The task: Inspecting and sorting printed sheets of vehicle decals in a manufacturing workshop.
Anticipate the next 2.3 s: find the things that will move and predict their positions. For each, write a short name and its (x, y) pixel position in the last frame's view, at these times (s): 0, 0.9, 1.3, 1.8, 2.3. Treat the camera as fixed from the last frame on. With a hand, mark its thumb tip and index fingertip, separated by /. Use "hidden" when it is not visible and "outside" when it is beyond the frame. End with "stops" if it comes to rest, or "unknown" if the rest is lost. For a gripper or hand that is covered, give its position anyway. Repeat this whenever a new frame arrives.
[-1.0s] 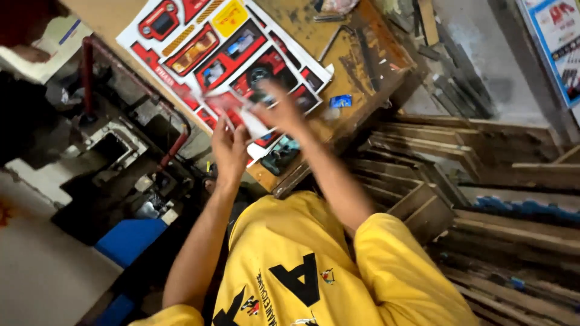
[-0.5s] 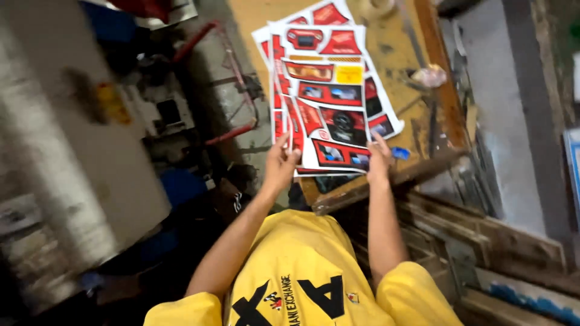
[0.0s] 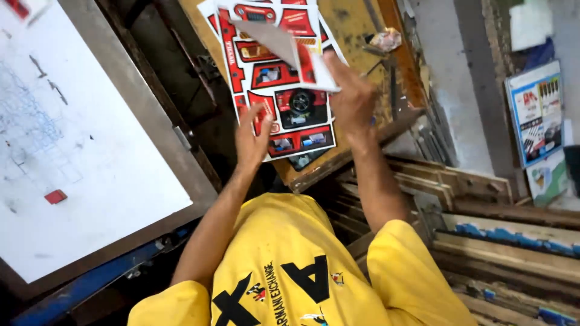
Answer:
red vehicle decal sheet: (285, 47) (267, 61) (273, 65) (267, 64) (29, 61)
left hand: (267, 120)/(257, 106) (260, 150)/(261, 151) (243, 133)/(256, 133) (247, 142)/(247, 137) (51, 178)/(73, 179)
right hand: (337, 82)/(325, 59) (298, 120)/(282, 114) (290, 135)/(277, 119) (310, 126)/(314, 109) (165, 123)/(154, 102)

